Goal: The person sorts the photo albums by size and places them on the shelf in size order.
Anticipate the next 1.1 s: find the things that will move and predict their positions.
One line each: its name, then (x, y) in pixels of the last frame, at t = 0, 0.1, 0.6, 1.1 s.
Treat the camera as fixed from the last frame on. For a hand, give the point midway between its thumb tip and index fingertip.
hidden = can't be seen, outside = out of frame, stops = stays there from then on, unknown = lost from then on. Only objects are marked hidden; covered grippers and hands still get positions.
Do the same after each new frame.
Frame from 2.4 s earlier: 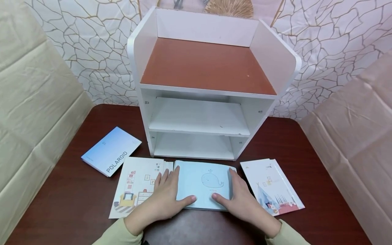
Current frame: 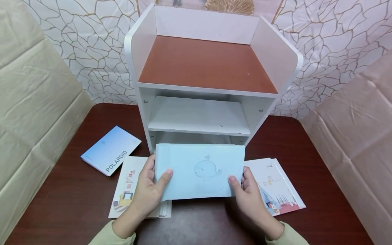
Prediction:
light blue whale album stack: (200, 171) (200, 169) (210, 149) (219, 112)
left hand: (173, 160) (173, 158) (175, 159) (176, 129)
right hand: (235, 172) (235, 170) (248, 152) (259, 123)

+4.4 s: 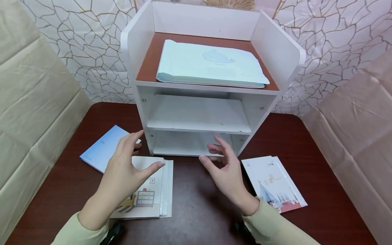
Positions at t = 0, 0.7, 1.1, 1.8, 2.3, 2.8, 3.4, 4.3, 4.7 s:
white album stack with furniture illustration: (146, 187) (146, 187) (146, 187) (146, 185) (145, 185) (148, 187) (161, 185) (175, 178) (182, 160)
left hand: (157, 147) (145, 165) (140, 166) (141, 169) (143, 169) (144, 170) (151, 169) (161, 166) (168, 165)
right hand: (212, 147) (192, 165) (184, 172) (178, 173) (178, 172) (179, 173) (182, 172) (194, 167) (201, 153)

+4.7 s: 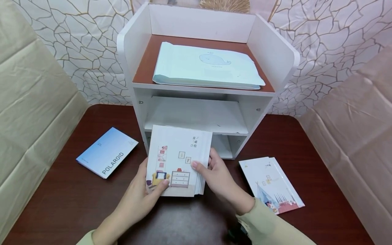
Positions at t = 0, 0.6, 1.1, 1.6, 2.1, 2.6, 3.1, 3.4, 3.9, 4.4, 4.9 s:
white album stack with furniture illustration: (178, 161) (179, 157) (173, 149) (170, 137) (171, 126) (172, 116) (172, 111) stops
left hand: (166, 167) (166, 165) (162, 161) (159, 150) (162, 141) (162, 130) (166, 129) (166, 129) (176, 139) (213, 169) (227, 179)
right hand: (198, 155) (198, 150) (191, 165) (192, 159) (192, 149) (191, 139) (191, 132) (191, 132) (206, 143) (246, 162) (275, 165)

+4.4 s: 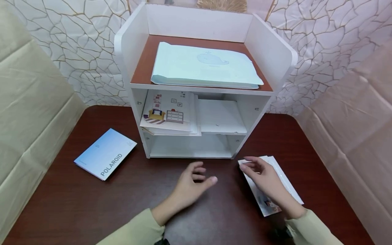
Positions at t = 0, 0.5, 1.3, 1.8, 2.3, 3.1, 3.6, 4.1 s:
white album stack with tent illustration: (271, 185) (267, 185) (262, 188) (254, 192) (251, 192) (236, 186) (228, 174) (222, 168)
left hand: (213, 169) (226, 178) (236, 185) (243, 190) (237, 188) (221, 183) (215, 176) (215, 171)
right hand: (245, 162) (274, 164) (269, 169) (266, 172) (264, 169) (250, 163) (245, 154) (239, 146)

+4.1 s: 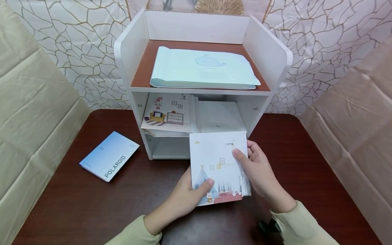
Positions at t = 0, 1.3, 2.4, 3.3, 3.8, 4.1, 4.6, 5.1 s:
white album stack with tent illustration: (219, 167) (220, 138) (220, 127) (217, 115) stops
left hand: (215, 171) (214, 156) (214, 144) (210, 131) (209, 131) (210, 134) (190, 151) (150, 155)
right hand: (239, 146) (241, 143) (240, 143) (236, 133) (236, 132) (236, 134) (212, 151) (177, 164)

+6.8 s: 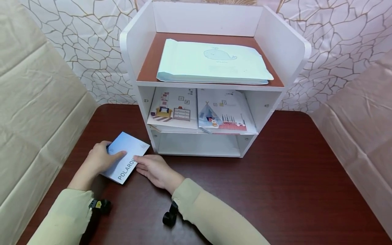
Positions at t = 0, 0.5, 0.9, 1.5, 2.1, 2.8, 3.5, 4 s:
blue Polaroid album stack: (122, 158) (119, 161) (121, 165) (148, 180) (181, 179) (189, 169) (189, 156) (188, 151)
left hand: (123, 147) (121, 150) (120, 155) (138, 167) (171, 165) (182, 161) stops
right hand: (139, 157) (137, 161) (140, 165) (170, 173) (201, 171) (209, 165) (205, 166) (202, 165)

